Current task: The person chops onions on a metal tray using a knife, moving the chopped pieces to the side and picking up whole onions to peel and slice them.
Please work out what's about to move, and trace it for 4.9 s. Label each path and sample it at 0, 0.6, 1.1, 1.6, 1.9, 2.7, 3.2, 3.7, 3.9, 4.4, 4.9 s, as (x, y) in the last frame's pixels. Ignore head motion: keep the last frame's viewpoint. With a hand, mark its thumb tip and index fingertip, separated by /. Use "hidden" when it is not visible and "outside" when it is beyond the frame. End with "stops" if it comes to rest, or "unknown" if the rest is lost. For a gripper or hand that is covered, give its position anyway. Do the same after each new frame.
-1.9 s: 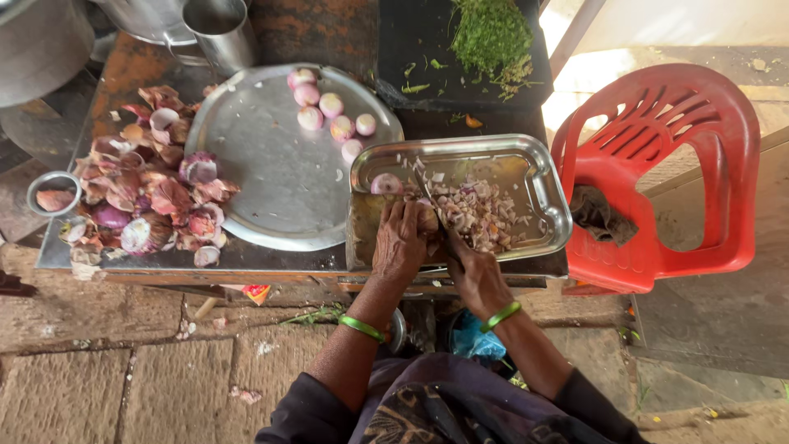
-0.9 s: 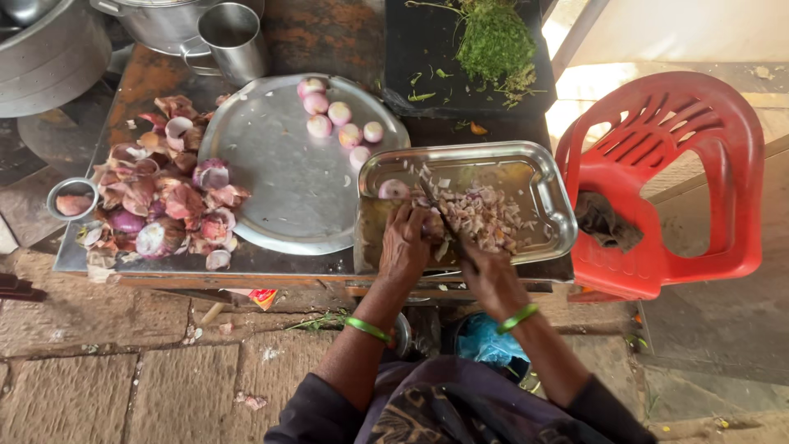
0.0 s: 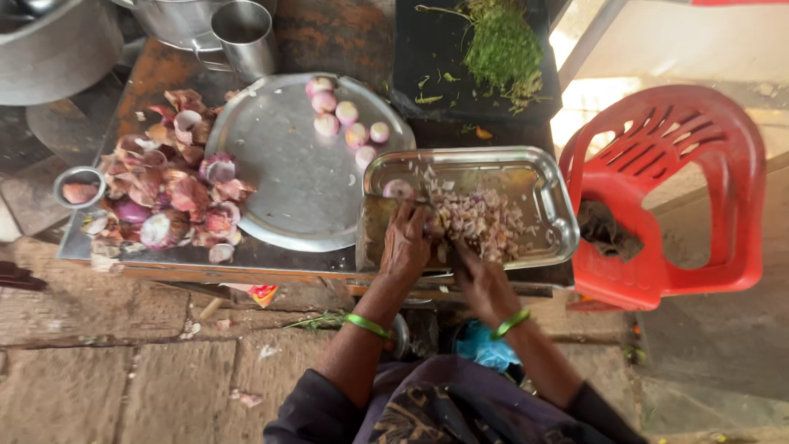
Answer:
black-handled knife: (448, 239) (450, 234) (457, 229) (460, 228) (461, 233) (457, 231) (458, 233) (453, 220) (450, 229) stops
left hand: (425, 232)/(428, 211) (422, 230)/(424, 205) (429, 231)/(431, 209) (437, 226)/(437, 216) (440, 228)/(444, 218) (438, 234)/(439, 208) (437, 231)/(438, 214) (438, 234)/(438, 216) stops
right hand: (455, 263)/(455, 231) (466, 274)/(469, 238) (467, 274)/(471, 243) (468, 280)/(474, 241) (470, 281)/(474, 244) (470, 289)/(479, 250) (466, 272)/(471, 237) (465, 267)/(463, 232) (467, 266)/(465, 235) (461, 267)/(464, 234) (462, 271)/(458, 239)

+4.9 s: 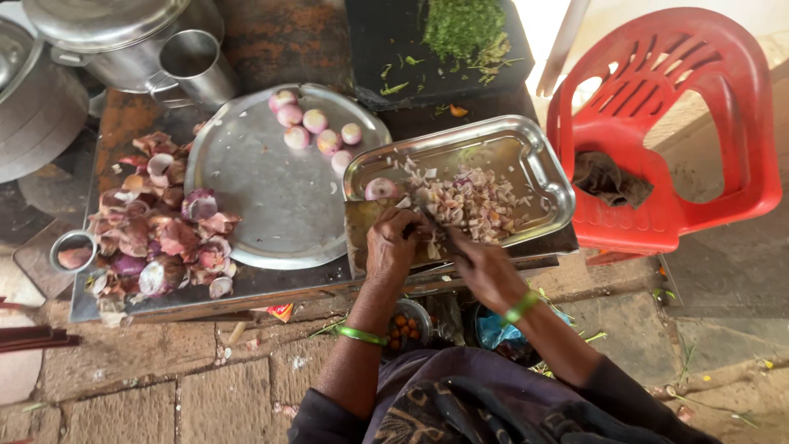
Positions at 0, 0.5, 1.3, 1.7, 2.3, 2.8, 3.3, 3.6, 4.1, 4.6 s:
black-handled knife: (439, 228) (431, 228) (442, 219) (441, 231) (437, 231) (433, 229) (431, 231) (423, 223) (420, 223) (449, 214)
left hand: (421, 231)/(421, 217) (417, 231)/(417, 218) (415, 231)/(416, 221) (417, 231)/(417, 224) (415, 230)/(416, 218) (414, 235)/(419, 227) (406, 224)/(412, 218) (406, 226)/(411, 219) (403, 223)/(404, 216) (323, 233)/(320, 221)
right hand: (458, 264)/(447, 231) (448, 261)/(440, 225) (451, 262)/(440, 228) (447, 261)/(443, 222) (451, 266)/(447, 228) (450, 262)/(443, 222) (449, 268)/(442, 225) (448, 259)/(440, 230) (444, 260)/(437, 226) (477, 263)/(467, 222)

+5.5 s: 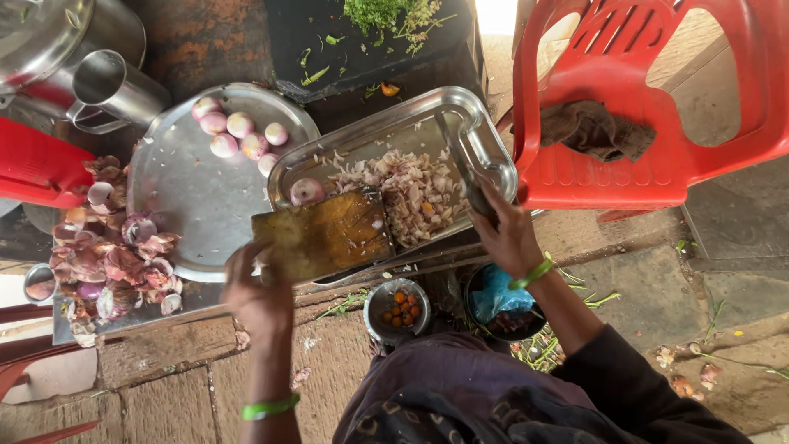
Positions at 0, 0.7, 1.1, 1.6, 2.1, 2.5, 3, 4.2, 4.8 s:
black-handled knife: (464, 173) (564, 217) (409, 227) (373, 227) (358, 223) (360, 226) (405, 202) (582, 155) (631, 203)
small pale onion piece: hidden (366, 157) (360, 211) (356, 215) (347, 216) (355, 216) hidden hidden hidden
left hand: (274, 244)/(273, 237) (364, 162)/(362, 146) (357, 208)/(350, 194) (352, 214)/(352, 204) (349, 223)/(351, 211) (352, 218)/(352, 206) (335, 178)/(323, 150) (482, 214)/(500, 214) (331, 192)/(317, 173)
right hand: (476, 210)/(485, 171) (550, 262)/(569, 230) (426, 273)/(429, 226) (398, 276)/(394, 236) (390, 268)/(376, 233) (386, 265)/(374, 229) (422, 258)/(418, 223) (562, 200)/(586, 168) (599, 261)/(630, 228)

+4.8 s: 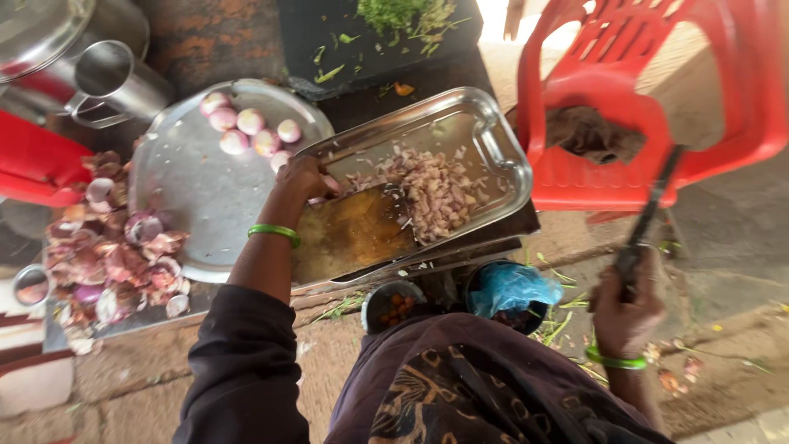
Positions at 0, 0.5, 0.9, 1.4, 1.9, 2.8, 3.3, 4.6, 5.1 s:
black-handled knife: (648, 212) (565, 242) (424, 245) (393, 246) (385, 247) (388, 237) (373, 245) (377, 228) (368, 231)
peeled red onion half: (325, 187) (346, 165) (371, 233) (365, 233) (363, 237) (366, 233) (367, 237) (367, 237) (377, 233)
left hand: (340, 194)/(325, 175) (356, 166)/(349, 154) (365, 223)/(353, 198) (375, 245)/(355, 215) (376, 245)/(355, 227) (376, 248)/(354, 225) (369, 244)/(353, 230) (372, 242)/(354, 234) (365, 242)/(356, 234)
right hand: (615, 268)/(647, 237) (545, 295)/(563, 261) (444, 302)/(450, 260) (415, 298)/(410, 257) (411, 298)/(401, 257) (418, 295)/(412, 254) (400, 286)/(390, 251) (412, 286)/(411, 251) (395, 277)/(388, 248)

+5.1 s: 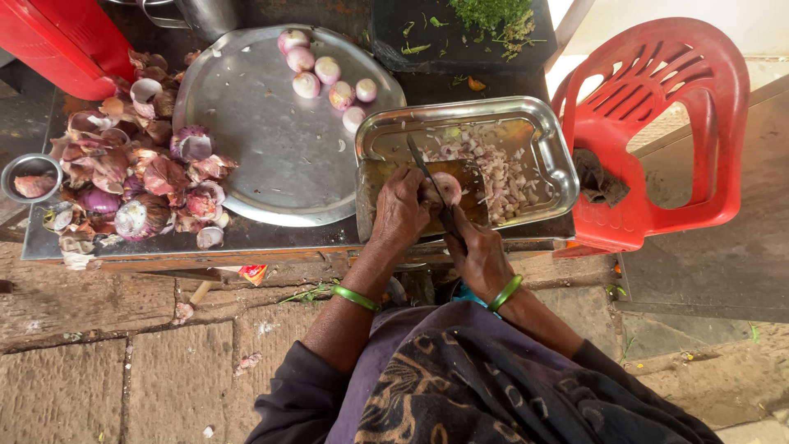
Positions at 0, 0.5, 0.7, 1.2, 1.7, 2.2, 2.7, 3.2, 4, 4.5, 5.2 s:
black-handled knife: (434, 186) (515, 175) (487, 195) (454, 197) (451, 186) (432, 186) (434, 190) (444, 210) (432, 189) (441, 215) (442, 200)
left hand: (422, 199)/(419, 188) (449, 212)/(422, 168) (440, 211)/(433, 160) (437, 203)/(417, 159) (429, 203)/(414, 161) (428, 202)/(415, 173) (426, 203)/(420, 183) (425, 205)/(419, 184) (423, 197)/(423, 188) (422, 200)/(420, 188) (425, 200)/(425, 182)
right hand: (449, 234)/(450, 206) (500, 238)/(522, 203) (494, 250)/(511, 214) (481, 254)/(482, 214) (471, 238)/(476, 201) (456, 233)/(453, 196) (454, 239)/(455, 201) (467, 256)/(469, 219) (457, 243)/(457, 205) (455, 251)/(456, 214) (464, 254)/(467, 214)

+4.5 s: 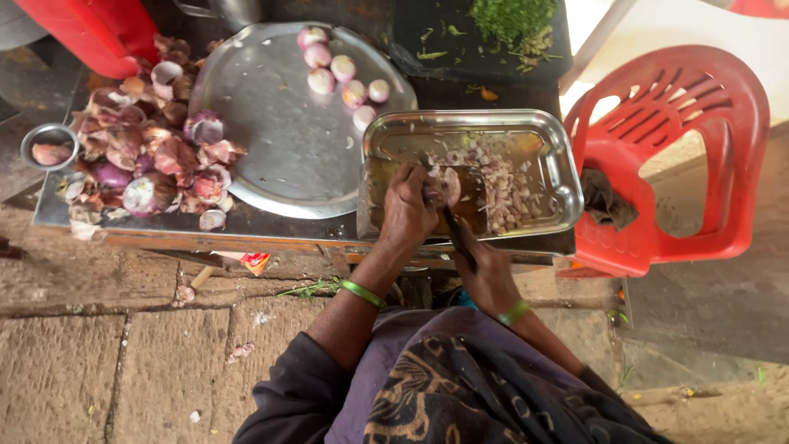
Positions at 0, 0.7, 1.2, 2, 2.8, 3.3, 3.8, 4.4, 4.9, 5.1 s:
black-handled knife: (446, 212) (449, 197) (453, 188) (435, 182) (484, 212) (488, 214) (475, 203) (468, 192) (464, 199) (459, 189)
left hand: (429, 196)/(428, 184) (432, 196)/(433, 178) (431, 194)/(431, 175) (429, 195)/(424, 185) (446, 218)/(434, 154) (443, 215)/(448, 164) (453, 208)/(453, 165) (450, 202)/(453, 167) (444, 205)/(451, 170) (443, 206)/(449, 172)
right hand: (457, 249)/(461, 213) (467, 253)/(473, 214) (463, 240)/(471, 204) (455, 237)/(456, 199) (489, 272)/(502, 237) (484, 248)/(494, 212) (482, 263)/(500, 223) (478, 263)/(492, 221) (473, 251)/(481, 208) (473, 252)/(479, 210)

